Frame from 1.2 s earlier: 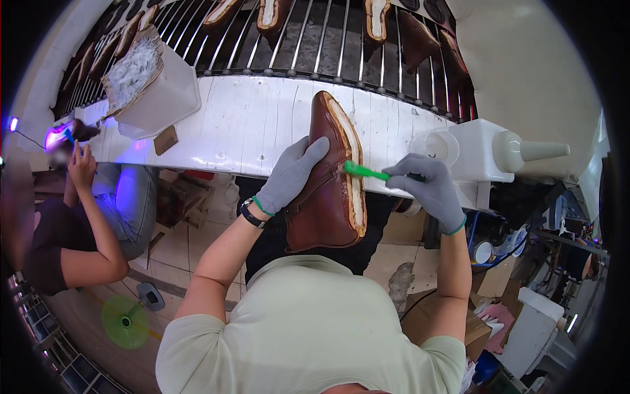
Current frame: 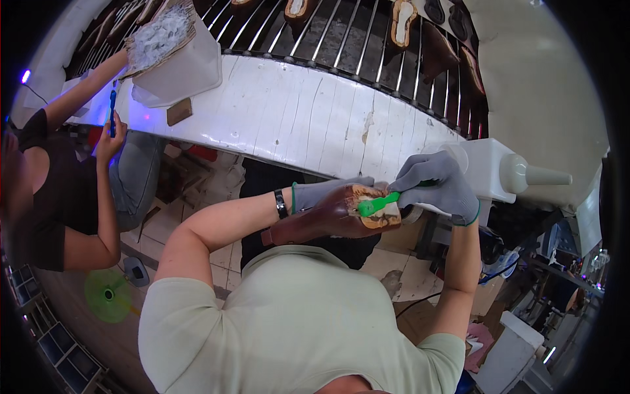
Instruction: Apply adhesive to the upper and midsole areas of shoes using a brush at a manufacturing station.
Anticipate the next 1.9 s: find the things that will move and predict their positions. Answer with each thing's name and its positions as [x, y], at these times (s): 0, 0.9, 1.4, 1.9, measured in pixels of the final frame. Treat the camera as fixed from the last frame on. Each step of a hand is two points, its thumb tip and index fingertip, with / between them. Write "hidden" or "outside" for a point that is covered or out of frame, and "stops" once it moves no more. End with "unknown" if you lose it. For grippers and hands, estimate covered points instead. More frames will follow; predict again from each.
brown leather ankle boot: [337, 214] [339, 198] [343, 178] [345, 164]
green adhesive brush: [382, 202] [387, 187] [390, 145] [434, 153]
left hand: [379, 221]/[386, 206] [375, 214]/[392, 203] [393, 185]/[400, 170] [383, 179]/[394, 179]
right hand: [398, 203]/[393, 188] [406, 193]/[405, 179] [418, 158]/[417, 146] [448, 165]/[445, 158]

